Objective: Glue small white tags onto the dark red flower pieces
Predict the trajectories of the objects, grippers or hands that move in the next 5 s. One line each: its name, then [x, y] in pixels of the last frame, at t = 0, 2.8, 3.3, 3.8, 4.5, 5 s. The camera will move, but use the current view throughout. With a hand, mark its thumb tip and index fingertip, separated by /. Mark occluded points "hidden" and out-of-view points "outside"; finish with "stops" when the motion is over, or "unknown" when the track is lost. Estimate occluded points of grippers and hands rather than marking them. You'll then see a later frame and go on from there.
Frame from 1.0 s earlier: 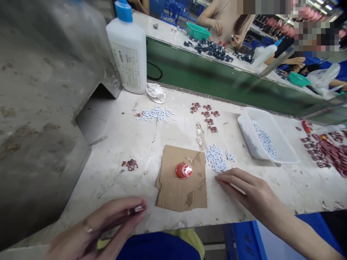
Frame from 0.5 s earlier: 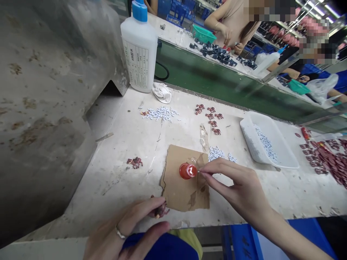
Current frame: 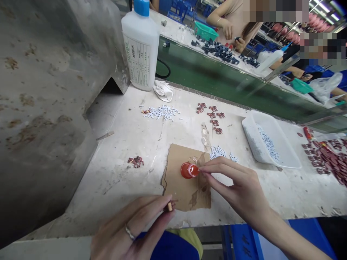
dark red flower piece: [170, 207] [220, 103] stops
dark red flower piece: hidden hidden hidden [167, 205] [174, 204] [178, 205]
small white tag: hidden hidden [221, 176] [222, 182] [220, 187] [200, 171]
right hand: [208, 173]/[201, 173] [232, 150]/[227, 147] [228, 179]/[221, 179] [232, 188]/[223, 185] [228, 192]/[223, 191] [209, 176]/[202, 175]

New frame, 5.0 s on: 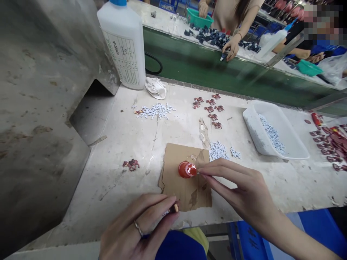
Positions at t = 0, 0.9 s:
dark red flower piece: [174, 209] [183, 206]
small white tag: [197, 171] [190, 201]
left hand: [168, 210]/[175, 200] [178, 213]/[185, 199]
right hand: [207, 175]/[199, 175] [197, 203]/[192, 208]

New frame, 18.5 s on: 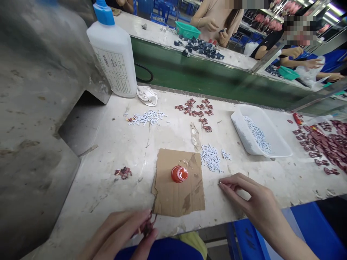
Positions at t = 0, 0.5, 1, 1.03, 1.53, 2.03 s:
dark red flower piece: hidden hidden [159, 208] [161, 207] [175, 209] [175, 208]
small white tag: [220, 183] [195, 179] [186, 175] [186, 175] [179, 205] hidden
right hand: [223, 185]/[222, 188] [200, 180]/[197, 183] [196, 177]/[186, 179] [196, 177]/[187, 179] [185, 207]/[181, 214] [195, 216]/[180, 210]

